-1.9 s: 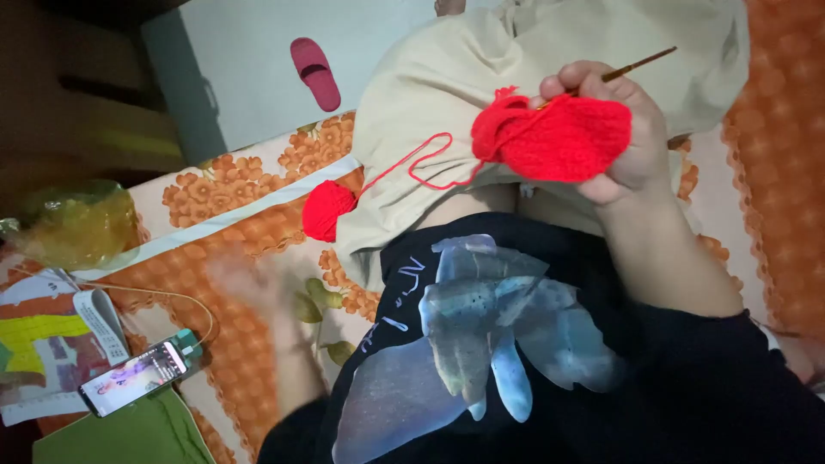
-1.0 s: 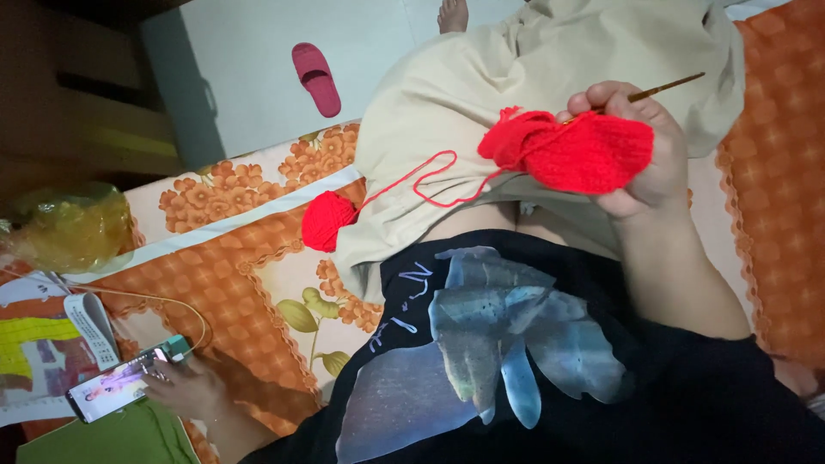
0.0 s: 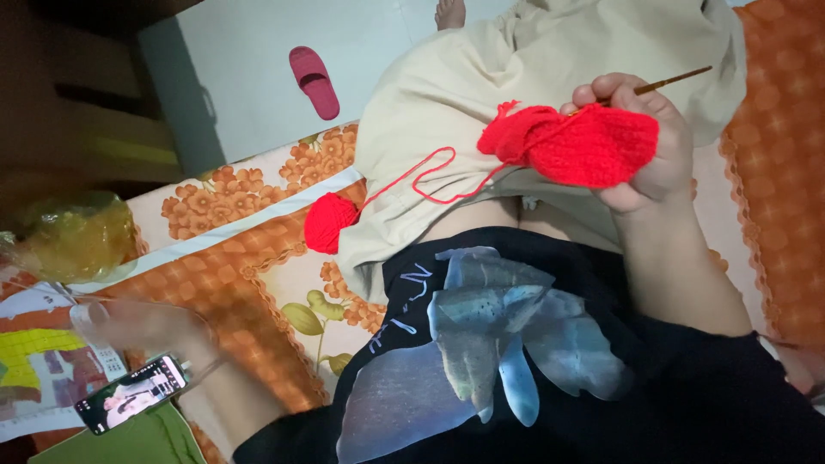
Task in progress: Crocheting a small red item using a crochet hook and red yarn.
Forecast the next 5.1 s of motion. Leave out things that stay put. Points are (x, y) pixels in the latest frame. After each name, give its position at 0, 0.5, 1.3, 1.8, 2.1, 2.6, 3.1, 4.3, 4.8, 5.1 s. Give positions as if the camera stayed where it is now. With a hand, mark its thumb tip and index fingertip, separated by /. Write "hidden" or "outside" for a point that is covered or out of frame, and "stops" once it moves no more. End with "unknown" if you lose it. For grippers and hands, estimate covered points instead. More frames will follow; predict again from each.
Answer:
gold crochet hook: (641, 90) (666, 67) (647, 60) (675, 52) (649, 59) (655, 120) (722, 136) (627, 42) (637, 38) (634, 41)
red crocheted piece: (576, 144) (584, 124) (567, 122) (605, 119) (588, 128) (630, 156) (647, 165) (552, 88) stops
left hand: (208, 235)/(178, 220) (507, 162)/(502, 84) (355, 56)/outside (489, 111)/(505, 168) (514, 69)/(528, 10) (565, 124)/(571, 149) (631, 143)/(653, 98) (544, 63)/(530, 3) (546, 64)/(535, 8) (548, 69)/(536, 5)
right hand: (621, 93)/(601, 93) (631, 69)/(609, 70) (612, 64)/(588, 74) (653, 68)/(627, 72) (614, 71)/(596, 83) (631, 107)/(622, 132) (676, 136)/(668, 134) (612, 40)/(587, 46) stops

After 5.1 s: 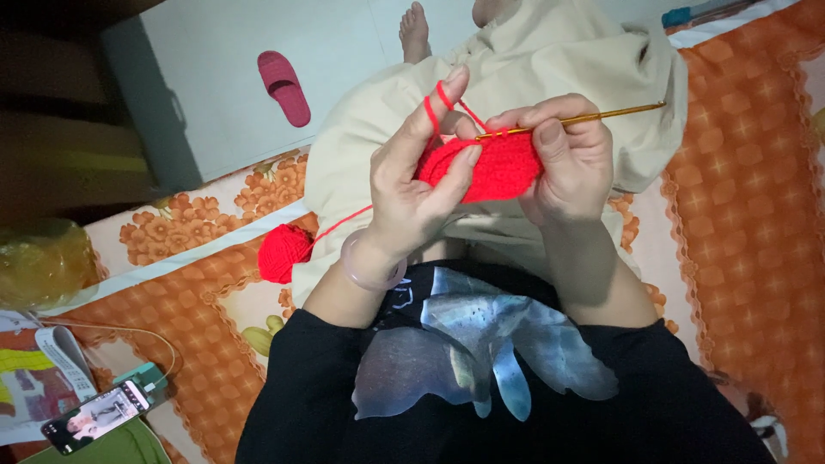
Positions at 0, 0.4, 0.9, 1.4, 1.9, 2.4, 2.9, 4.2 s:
gold crochet hook: (570, 121) (575, 147) (568, 112) (557, 145) (567, 147) (579, 156) (602, 168) (579, 126)
red crocheted piece: (486, 168) (494, 155) (498, 145) (480, 152) (485, 161) (479, 165) (481, 178) (499, 168)
left hand: (474, 146)/(455, 80) (483, 138)/(473, 102) (499, 140)/(461, 76) (488, 140)/(448, 89) (495, 150)/(455, 97) (474, 148)/(444, 82) (474, 159)/(467, 88) (490, 149)/(477, 89)
right hand: (549, 122)/(527, 121) (543, 139)/(535, 117) (559, 108)/(545, 94) (531, 144)/(515, 127) (540, 139)/(527, 129) (547, 150)/(527, 139) (552, 154)/(534, 159) (570, 124)/(546, 124)

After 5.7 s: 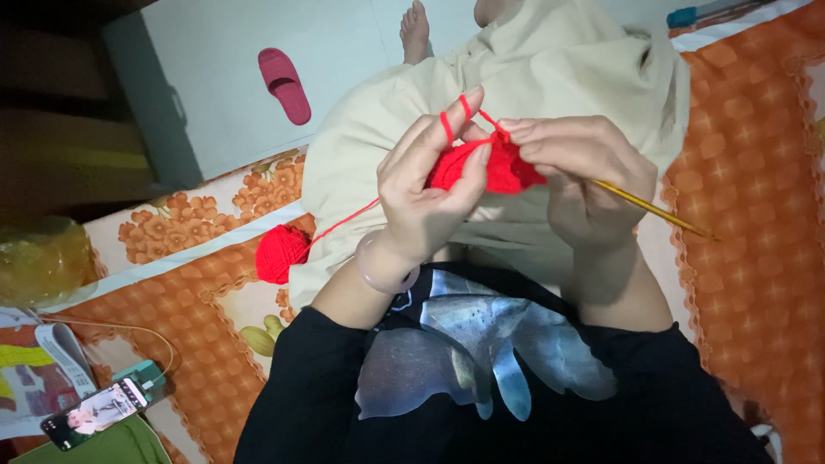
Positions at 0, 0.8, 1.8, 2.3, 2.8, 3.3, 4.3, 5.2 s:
gold crochet hook: (608, 187) (589, 174) (588, 136) (590, 128) (583, 150) (617, 125) (598, 128) (574, 161)
red crocheted piece: (490, 168) (498, 173) (511, 174) (501, 163) (515, 173) (545, 167) (525, 179) (497, 156)
left hand: (481, 140)/(464, 102) (497, 141)/(491, 82) (495, 140)/(485, 101) (498, 143)/(494, 101) (520, 155)/(501, 110) (515, 190)/(516, 167) (507, 151)/(506, 115) (517, 152)/(471, 106)
right hand: (555, 162)/(525, 152) (558, 156)/(546, 148) (563, 132)/(544, 126) (553, 128)/(537, 127) (543, 146)/(525, 134) (584, 121)/(565, 123) (555, 141)/(536, 134) (539, 140)/(533, 123)

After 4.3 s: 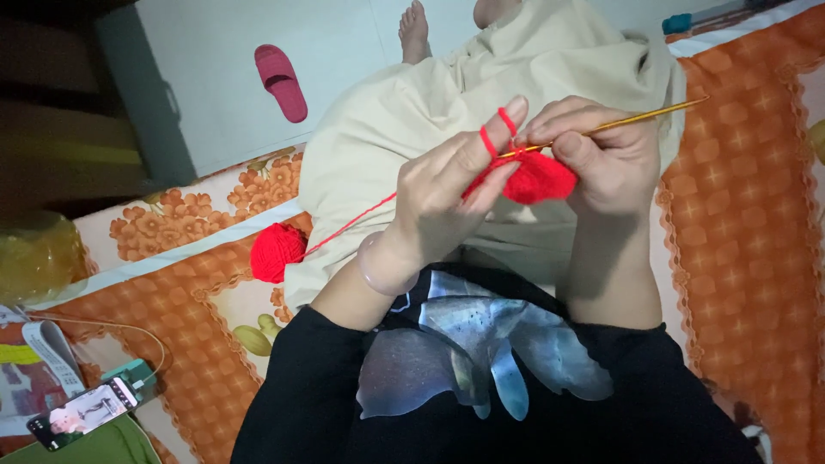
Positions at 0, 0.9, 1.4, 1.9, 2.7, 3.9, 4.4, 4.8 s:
gold crochet hook: (602, 128) (578, 160) (581, 141) (576, 149) (569, 139) (615, 184) (623, 144) (578, 144)
red crocheted piece: (528, 178) (501, 154) (500, 152) (514, 138) (495, 160) (484, 186) (483, 200) (488, 157)
left hand: (510, 150)/(512, 113) (520, 150)/(477, 103) (512, 143)/(473, 99) (510, 138)/(495, 126) (506, 145)/(454, 68) (487, 164)/(488, 80) (487, 178)/(508, 99) (489, 139)/(466, 73)
right hand: (559, 140)/(540, 133) (543, 138)/(537, 122) (552, 131)/(543, 115) (551, 133)/(538, 117) (555, 138)/(539, 124) (556, 164)/(541, 167) (574, 155)/(559, 155) (548, 142)/(531, 136)

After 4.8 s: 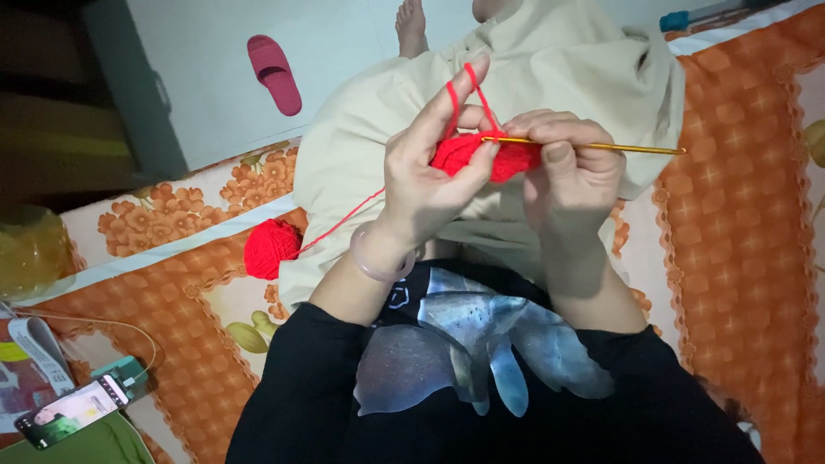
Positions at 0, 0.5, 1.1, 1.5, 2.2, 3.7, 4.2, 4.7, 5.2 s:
gold crochet hook: (583, 144) (589, 126) (618, 111) (594, 129) (595, 115) (565, 135) (598, 130) (612, 130) (618, 171)
red crocheted piece: (490, 156) (503, 169) (499, 176) (504, 180) (499, 186) (494, 174) (497, 174) (498, 173) (503, 171)
left hand: (491, 137)/(469, 69) (490, 143)/(473, 76) (480, 140)/(464, 77) (485, 148)/(470, 80) (487, 166)/(485, 87) (481, 151)/(457, 75) (479, 154)/(457, 89) (478, 156)/(457, 92) (479, 146)/(470, 115)
right hand: (552, 142)/(534, 136) (574, 127)/(551, 127) (585, 119)/(564, 122) (561, 132)/(539, 133) (565, 121)/(540, 127) (548, 135)/(537, 132) (558, 135)/(548, 137) (565, 132)/(556, 134) (555, 145)/(545, 152)

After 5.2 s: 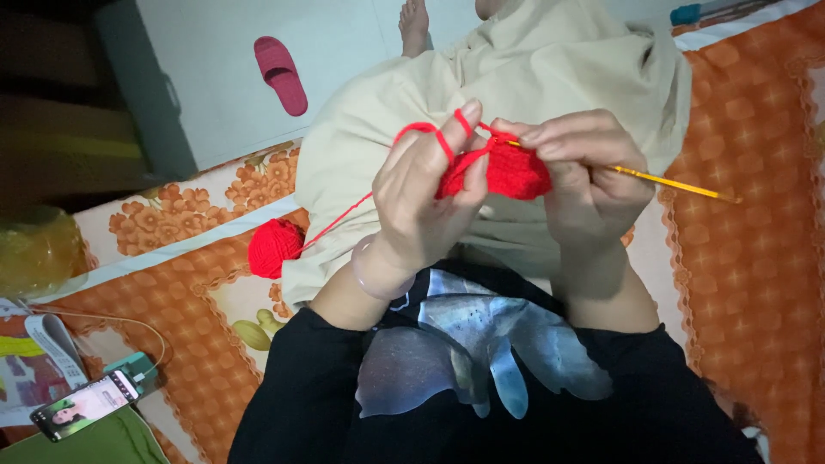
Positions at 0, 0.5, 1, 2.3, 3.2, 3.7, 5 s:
gold crochet hook: (616, 169) (619, 158) (586, 117) (590, 186) (574, 199) (571, 201) (584, 163)
red crocheted piece: (500, 170) (495, 174) (500, 174) (494, 168) (484, 173) (471, 166) (498, 176)
left hand: (476, 145)/(464, 114) (474, 153)/(455, 95) (480, 149)/(462, 81) (497, 153)/(452, 86) (480, 153)/(459, 88) (464, 140)/(451, 91) (506, 166)/(492, 104)
right hand: (552, 143)/(543, 150) (557, 143)/(548, 148) (561, 125)/(555, 124) (538, 152)/(533, 154) (537, 169)/(525, 173) (546, 176)/(521, 178) (551, 153)/(547, 142)

